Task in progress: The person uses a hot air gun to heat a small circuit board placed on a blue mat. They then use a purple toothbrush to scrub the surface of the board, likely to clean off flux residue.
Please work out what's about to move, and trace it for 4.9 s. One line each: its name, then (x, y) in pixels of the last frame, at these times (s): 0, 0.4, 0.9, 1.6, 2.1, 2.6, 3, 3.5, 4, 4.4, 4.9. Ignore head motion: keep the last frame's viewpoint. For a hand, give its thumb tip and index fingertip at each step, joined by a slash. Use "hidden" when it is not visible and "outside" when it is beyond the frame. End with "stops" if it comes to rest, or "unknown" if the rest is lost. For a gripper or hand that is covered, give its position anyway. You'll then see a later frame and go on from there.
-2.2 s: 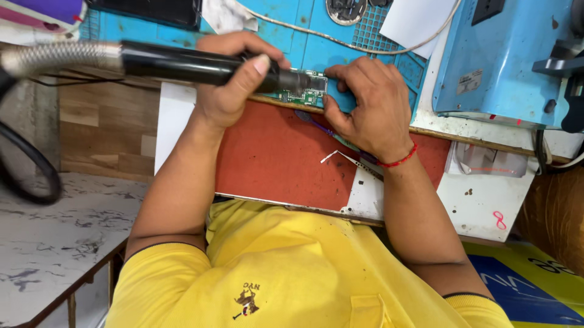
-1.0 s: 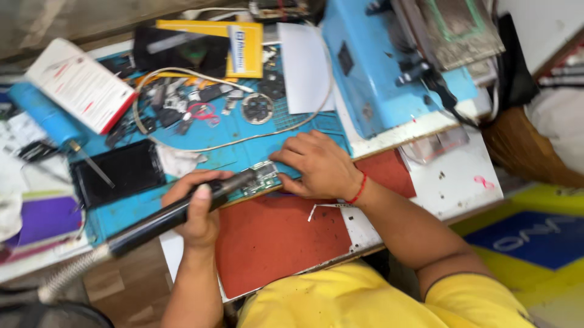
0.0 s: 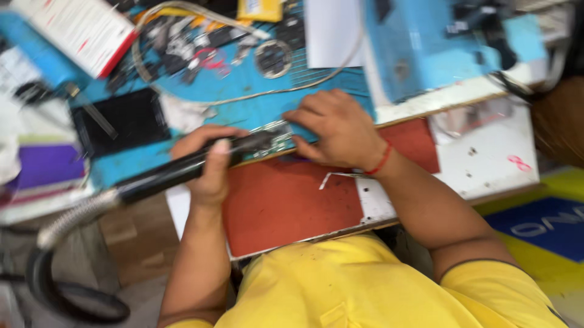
black hot air gun with hose: (182, 169) (170, 171) (181, 176) (182, 175) (180, 175) (181, 175) (176, 179) (180, 175) (189, 177) (179, 178) (180, 173)
small green circuit board: (275, 139) (262, 138) (263, 138) (264, 136) (260, 138) (262, 141) (259, 141) (261, 140) (263, 137) stops
left hand: (225, 143)/(232, 133) (218, 143)/(229, 130) (228, 152)/(237, 137) (226, 149)/(235, 136) (220, 144)/(226, 129) (225, 145)/(232, 132) (218, 141)/(223, 127) (228, 146)/(232, 129) (231, 150)/(237, 134) stops

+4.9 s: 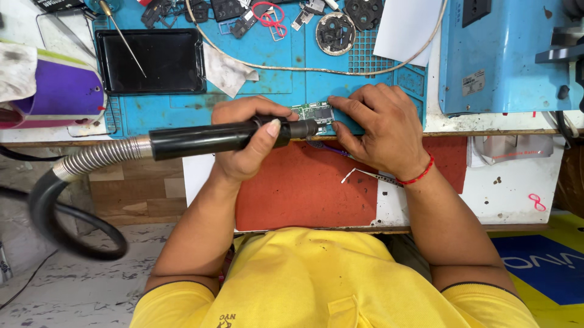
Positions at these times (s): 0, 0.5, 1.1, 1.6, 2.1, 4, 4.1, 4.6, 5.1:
right hand: (337, 124)/(332, 102) (336, 125)/(333, 103) (335, 124)/(333, 102) (334, 124)/(332, 102) (349, 102)/(349, 77) unknown

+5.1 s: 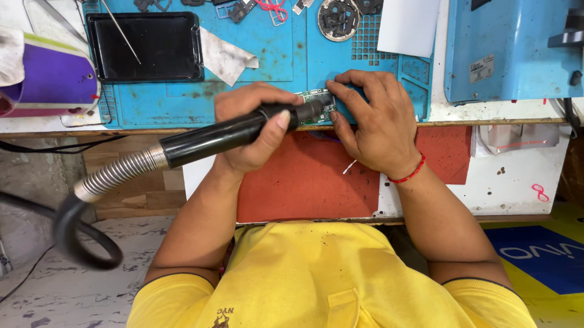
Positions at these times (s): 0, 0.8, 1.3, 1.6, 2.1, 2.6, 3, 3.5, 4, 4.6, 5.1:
right hand: (334, 115)/(332, 85) (337, 106)/(337, 81) (335, 106)/(337, 81) (337, 106)/(336, 82) (341, 101)/(337, 76) (339, 101)/(336, 76) (339, 101)/(336, 77) (339, 102)/(337, 77) (340, 101)/(338, 76) (340, 102)/(338, 77) (343, 106)/(340, 83)

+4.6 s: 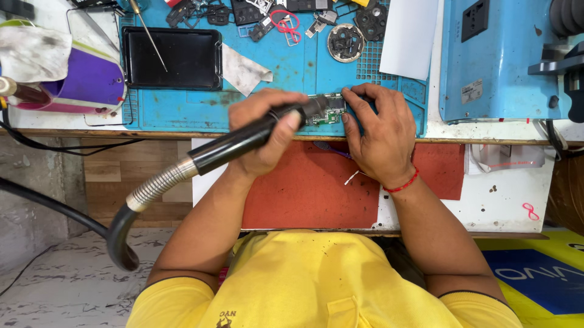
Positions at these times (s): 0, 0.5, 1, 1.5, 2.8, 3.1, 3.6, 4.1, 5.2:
black hot air gun with hose: (246, 138) (243, 143) (237, 121) (240, 109) (240, 101) (242, 105) (240, 103) (236, 97) (234, 95)
left hand: (298, 121)/(299, 101) (294, 126)/(297, 109) (290, 111)/(301, 106) (289, 97)/(301, 96) (288, 88)/(298, 83) (286, 86)/(296, 79) (286, 83)/(294, 78) (286, 83)/(297, 78) (282, 77)/(293, 74)

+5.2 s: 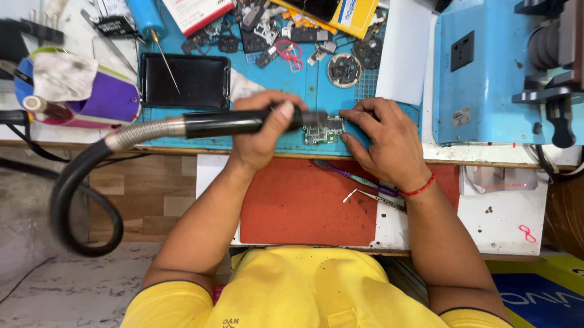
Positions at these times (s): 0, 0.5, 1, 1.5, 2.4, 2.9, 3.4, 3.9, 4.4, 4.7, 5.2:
black hot air gun with hose: (244, 122) (232, 122) (238, 127) (236, 124) (239, 120) (247, 127) (249, 124) (248, 124) (251, 121) (245, 122) (251, 124)
left hand: (288, 107)/(298, 104) (281, 108)/(292, 101) (290, 114)/(298, 107) (293, 114)/(299, 106) (292, 113)/(300, 109) (300, 116)/(305, 108) (301, 117)/(308, 109) (300, 115)/(305, 104) (302, 115)/(307, 107) (296, 112)/(302, 104) (302, 117)/(307, 111)

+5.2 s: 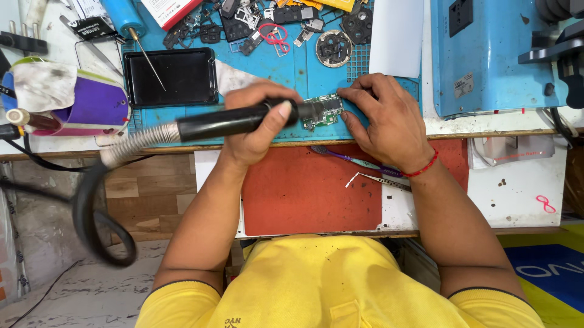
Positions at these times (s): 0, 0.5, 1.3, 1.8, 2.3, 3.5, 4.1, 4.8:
black hot air gun with hose: (237, 120) (246, 127) (225, 117) (226, 120) (229, 120) (241, 123) stops
left hand: (288, 108)/(294, 100) (294, 120)/(300, 109) (276, 105)/(285, 96) (276, 104)/(284, 96) (281, 107)/(288, 97) (290, 112)/(295, 98) (289, 113)/(294, 96) (294, 111)/(296, 90)

